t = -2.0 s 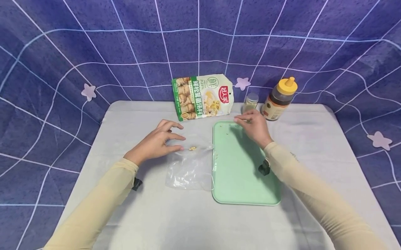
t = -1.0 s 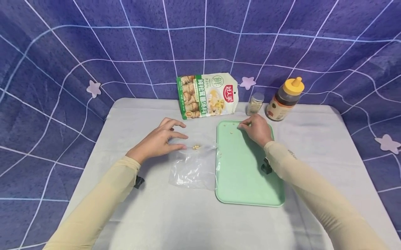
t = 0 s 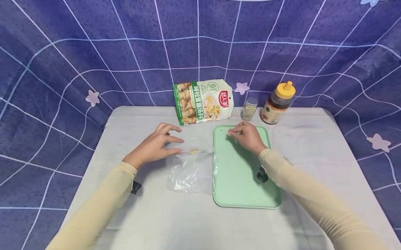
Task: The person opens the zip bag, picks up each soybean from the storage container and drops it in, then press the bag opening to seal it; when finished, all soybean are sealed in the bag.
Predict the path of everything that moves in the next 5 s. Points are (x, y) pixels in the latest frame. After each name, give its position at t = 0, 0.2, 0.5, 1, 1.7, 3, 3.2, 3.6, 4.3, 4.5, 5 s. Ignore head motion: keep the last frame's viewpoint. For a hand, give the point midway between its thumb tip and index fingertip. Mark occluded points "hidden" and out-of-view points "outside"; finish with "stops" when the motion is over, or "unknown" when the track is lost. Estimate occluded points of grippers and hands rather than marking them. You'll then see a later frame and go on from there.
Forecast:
soybean: (227, 138) (227, 137) (227, 137) (199, 129) hidden hidden hidden hidden hidden hidden hidden
soybean: (221, 130) (221, 130) (221, 130) (221, 130) (221, 130) (209, 128) (189, 133) hidden hidden hidden hidden
soybean: hidden hidden hidden hidden hidden hidden hidden hidden (220, 129) (220, 129) (202, 128)
right hand: (224, 133) (224, 136) (223, 137) (196, 130) (223, 123) (206, 129) (186, 134) (202, 127) (216, 129) (216, 130) (198, 129)

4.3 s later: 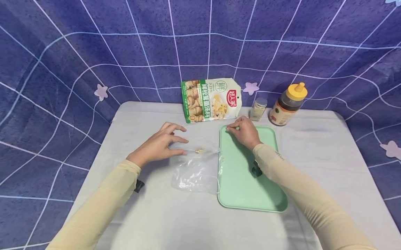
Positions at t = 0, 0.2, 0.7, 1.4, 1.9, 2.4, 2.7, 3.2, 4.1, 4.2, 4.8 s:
soybean: (227, 128) (227, 128) (209, 127) hidden hidden hidden hidden hidden hidden hidden hidden
soybean: hidden hidden hidden hidden (222, 157) (223, 158) (223, 151) (196, 135) hidden hidden hidden
right hand: (223, 129) (223, 130) (206, 128) (219, 142) (219, 158) (219, 159) (219, 151) (193, 136) (223, 160) stops

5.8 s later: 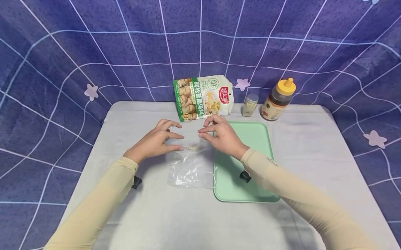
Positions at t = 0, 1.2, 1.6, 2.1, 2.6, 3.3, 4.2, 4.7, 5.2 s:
clear plastic zip bag: (193, 164) (195, 161) (196, 161) (197, 160) (197, 160) (197, 160) (198, 160) (199, 159) (204, 155)
left hand: (179, 143) (179, 140) (177, 141) (177, 141) (179, 139) (178, 138) (177, 139) (176, 138) (174, 136)
right hand: (195, 134) (204, 136) (208, 134) (211, 133) (211, 136) (206, 132) (206, 133) (204, 132) (212, 126)

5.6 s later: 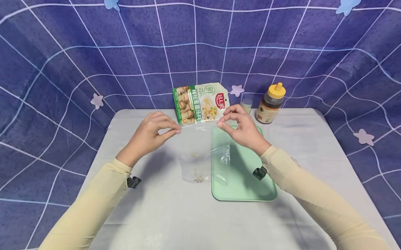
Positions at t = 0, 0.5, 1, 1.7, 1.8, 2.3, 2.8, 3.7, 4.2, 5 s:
left hand: (175, 130) (178, 124) (180, 131) (182, 132) (183, 132) (187, 136) (185, 134) (186, 135) (186, 136) (189, 138)
right hand: (215, 124) (216, 125) (215, 126) (215, 129) (215, 129) (214, 129) (213, 130) (209, 133) (204, 132) (206, 132)

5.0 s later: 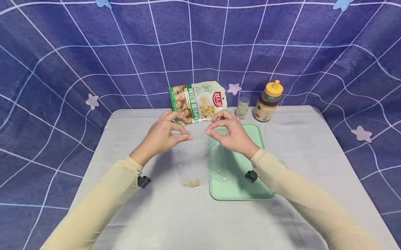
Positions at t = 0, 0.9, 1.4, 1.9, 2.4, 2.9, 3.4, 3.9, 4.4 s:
clear plastic zip bag: (199, 156) (199, 155) (198, 156) (198, 156) (200, 156) (198, 157) (197, 157) (190, 151) (189, 142)
left hand: (185, 138) (186, 138) (191, 135) (188, 136) (179, 135) (176, 134) (169, 136) (157, 137) (157, 141)
right hand: (202, 131) (197, 134) (195, 135) (201, 134) (213, 130) (214, 129) (213, 130) (210, 129) (210, 127)

